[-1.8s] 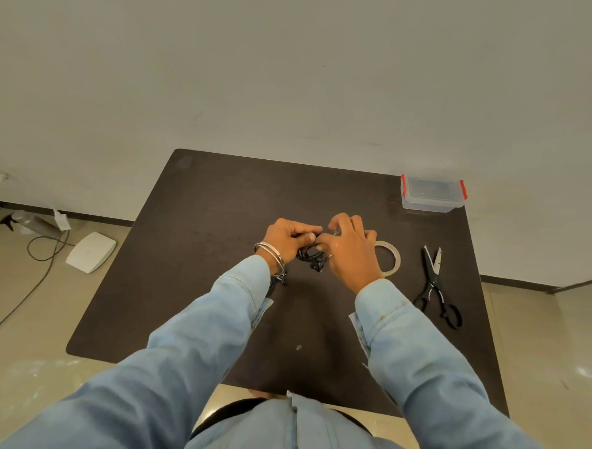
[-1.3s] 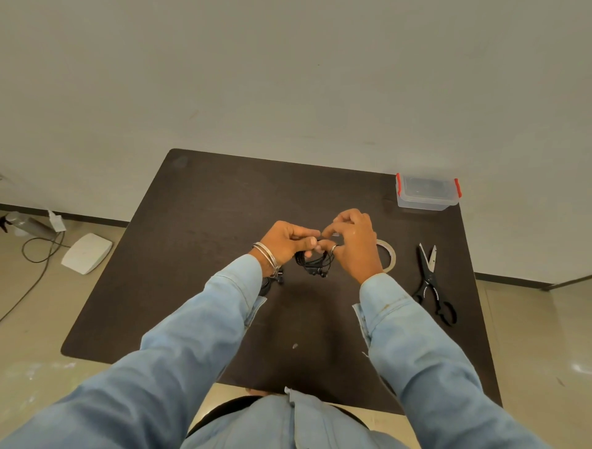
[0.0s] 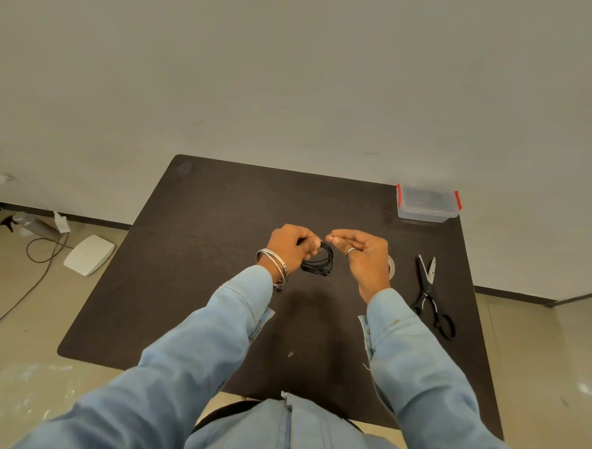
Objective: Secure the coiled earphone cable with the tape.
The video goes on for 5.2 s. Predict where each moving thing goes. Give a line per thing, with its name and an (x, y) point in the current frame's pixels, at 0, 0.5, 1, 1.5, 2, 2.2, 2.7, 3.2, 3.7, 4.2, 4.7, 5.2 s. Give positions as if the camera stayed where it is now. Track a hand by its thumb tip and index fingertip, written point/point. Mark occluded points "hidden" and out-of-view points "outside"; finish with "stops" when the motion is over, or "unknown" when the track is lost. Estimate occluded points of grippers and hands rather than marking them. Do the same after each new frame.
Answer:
black coiled earphones: (316, 258) (304, 247) (317, 257) (318, 254) (316, 257) (317, 254) (319, 253) (325, 259) (327, 262) (332, 263) (336, 263) (336, 255)
piece of clear tape: hidden (322, 266) (320, 254) (323, 251) (323, 249) (323, 248) (326, 247) (329, 245) (331, 244) (335, 240) (341, 243) (342, 240)
left hand: (314, 239)/(319, 244) (302, 229)/(305, 235) (316, 238)/(321, 245) (315, 235)/(320, 241) (317, 239)/(324, 241) (315, 236)/(323, 239) (315, 233)/(321, 240) (321, 244)/(325, 244) (325, 248)/(318, 238) (330, 248)/(324, 237) (328, 247)/(333, 243) (329, 242)/(334, 230)
right hand: (333, 239)/(332, 232) (325, 253)/(319, 250) (321, 241)/(321, 234) (323, 243)/(322, 234) (322, 248)/(333, 216) (326, 242)/(342, 229) (333, 242)/(326, 235) (333, 248)/(333, 241) (335, 254)/(352, 226) (340, 243)/(358, 227) (347, 255)/(360, 216) (373, 225)/(373, 211)

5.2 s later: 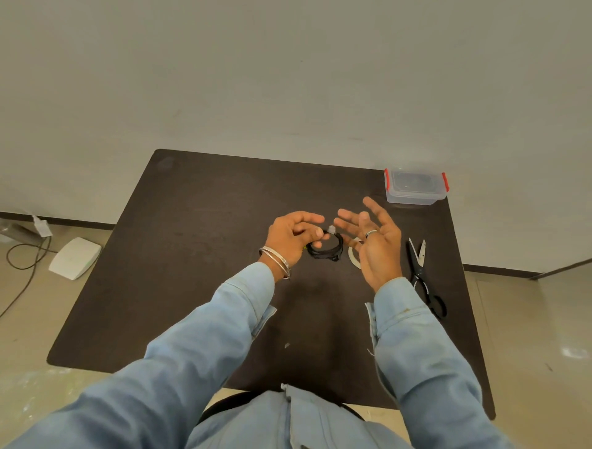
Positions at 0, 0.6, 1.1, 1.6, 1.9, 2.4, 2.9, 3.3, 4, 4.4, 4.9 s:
black coiled earphones: (326, 245) (321, 245) (324, 247) (324, 248) (322, 252) (324, 253) (330, 249) (329, 258) (326, 263) (327, 281) (304, 301)
piece of clear tape: (331, 230) (327, 231) (327, 231) (326, 234) (325, 236) (324, 239) (332, 231) (333, 242) hidden hidden (307, 287)
left hand: (319, 232)/(322, 220) (314, 227)/(310, 218) (315, 229)/(318, 216) (314, 235)/(318, 228) (314, 236)/(318, 231) (313, 239)/(317, 234) (324, 237)/(325, 225) (321, 242)/(319, 222) (317, 249)/(316, 229) (319, 264)/(321, 243) (295, 299)/(292, 293)
right hand: (362, 213)/(361, 199) (320, 239)/(327, 217) (315, 248)/(330, 207) (327, 241)/(326, 237) (325, 242)/(325, 239) (326, 244)/(327, 234) (338, 234)/(342, 242) (333, 247)/(337, 244) (341, 255)/(326, 246) (332, 257)/(327, 267) (319, 300)/(317, 292)

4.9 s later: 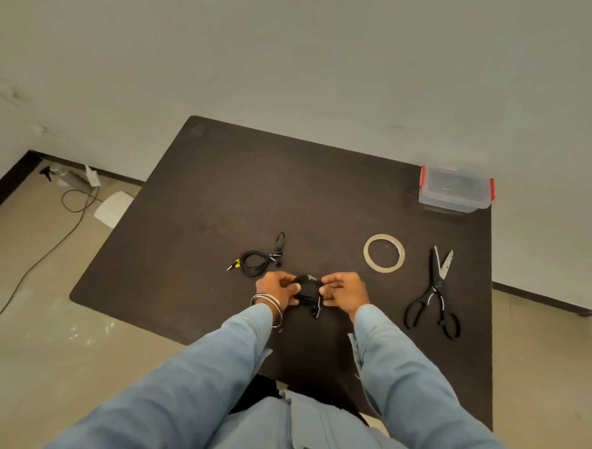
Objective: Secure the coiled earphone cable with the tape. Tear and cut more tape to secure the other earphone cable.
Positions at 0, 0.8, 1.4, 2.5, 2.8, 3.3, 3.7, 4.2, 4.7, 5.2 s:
black-handled scissors: (438, 286) (438, 286) (438, 286) (438, 286) (438, 286) (438, 285) (436, 290) (382, 269) (377, 262) (373, 259)
left hand: (297, 287)/(295, 281) (270, 273)/(272, 277) (321, 243)/(325, 242) (357, 253)/(354, 250) (330, 240)/(326, 240) (333, 251)/(331, 254) (333, 253)/(331, 257) (333, 247)/(329, 248) stops
right hand: (322, 293)/(322, 284) (328, 270)/(327, 276) (387, 283)/(385, 269) (383, 272)/(381, 269) (390, 276)/(382, 271) (428, 291)/(441, 296) (420, 310)/(444, 320) (394, 291)/(415, 266) (402, 271)/(406, 253) (399, 274)/(405, 253)

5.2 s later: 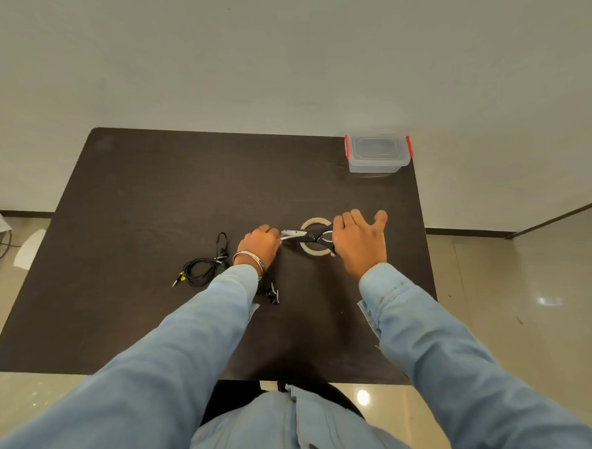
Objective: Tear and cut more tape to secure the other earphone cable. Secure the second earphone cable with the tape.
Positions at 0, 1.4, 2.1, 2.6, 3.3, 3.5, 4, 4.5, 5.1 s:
black coiled earphones: (202, 270) (202, 270) (202, 270) (202, 271) (206, 257) (203, 259) (207, 237) (211, 234) (207, 228)
piece of clear tape: hidden (240, 237) (238, 229) hidden hidden hidden (233, 198) (215, 193) (211, 202)
black-handled scissors: (315, 237) (372, 254) stops
left hand: (277, 237)/(273, 236) (241, 242)/(243, 229) (165, 262)/(165, 258) (191, 265)/(183, 262) (196, 250)/(198, 250) (198, 256)/(198, 250) (197, 230)/(203, 222) (204, 225)/(210, 214) (198, 213)/(201, 200)
right hand: (339, 245)/(341, 224) (260, 238)/(257, 247) (229, 235)/(229, 236) (196, 258)/(191, 244) (213, 288)/(197, 259) (207, 275)/(196, 256) (224, 207)/(225, 208) (210, 205)/(206, 204) (203, 219)/(205, 204)

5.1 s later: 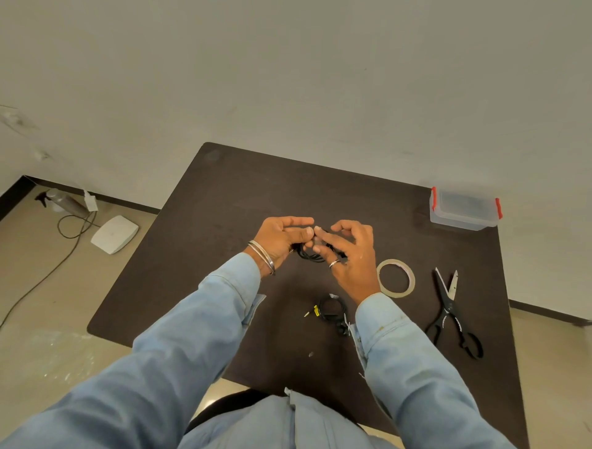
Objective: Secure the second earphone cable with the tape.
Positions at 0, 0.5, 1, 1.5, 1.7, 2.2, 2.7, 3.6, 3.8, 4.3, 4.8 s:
black coiled earphones: (314, 249) (315, 247) (318, 248) (320, 247) (316, 245) (320, 246) (320, 248) (318, 253) (318, 238) (322, 243) (327, 243)
piece of clear tape: (326, 227) (320, 233) (317, 250) hidden hidden hidden (326, 231) (323, 237) (322, 226) (325, 231) (328, 231)
left hand: (311, 234)/(313, 223) (314, 235)/(309, 222) (314, 235)/(311, 227) (312, 225)/(311, 225) (308, 226)/(307, 225) (313, 235)/(314, 232) (311, 241)/(312, 237) (317, 235)/(323, 243) (314, 223)/(320, 232) stops
right hand: (319, 241)/(320, 228) (332, 226)/(330, 222) (322, 241)/(320, 236) (323, 240)/(335, 216) (329, 234)/(328, 223) (329, 226)/(325, 232) (327, 237)/(330, 225) (343, 249)/(326, 214) (347, 247)/(345, 215) (328, 235)/(326, 230) (335, 238)/(337, 227)

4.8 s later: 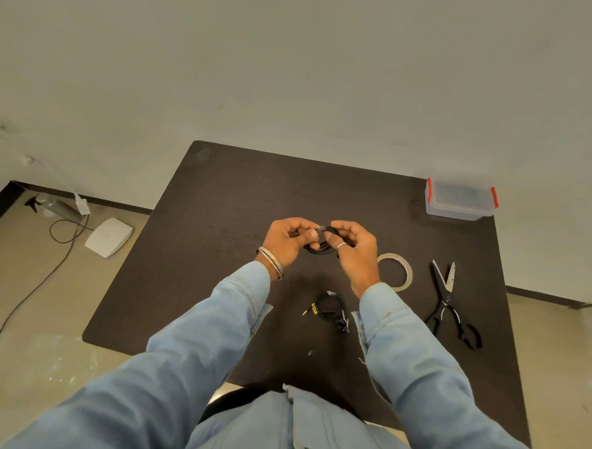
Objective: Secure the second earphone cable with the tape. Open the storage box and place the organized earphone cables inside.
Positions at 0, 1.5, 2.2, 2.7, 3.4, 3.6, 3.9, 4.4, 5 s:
black coiled earphones: (322, 241) (283, 292) stops
clear plastic storage box: (460, 202) (460, 202) (460, 202) (460, 202) (394, 207) (349, 219) (314, 234) (311, 238) (307, 239)
clear box lid with red clips: (462, 194) (462, 194) (462, 194) (462, 194) (396, 202) (350, 215) (315, 230) (312, 235) (306, 228)
left hand: (314, 234)/(319, 230) (261, 286)/(261, 282) (308, 245)/(310, 245) (421, 203)/(408, 195) (369, 199)/(363, 192) (322, 209)/(318, 206) (284, 227)/(283, 223) (268, 229)/(269, 226) (271, 227)/(279, 225)
right hand: (329, 237)/(330, 225) (285, 280)/(286, 279) (387, 246)/(380, 243) (487, 212)/(503, 214) (423, 213)/(428, 213) (377, 225)/(381, 219) (346, 240)/(350, 232) (352, 235)/(362, 233) (311, 253)/(308, 208)

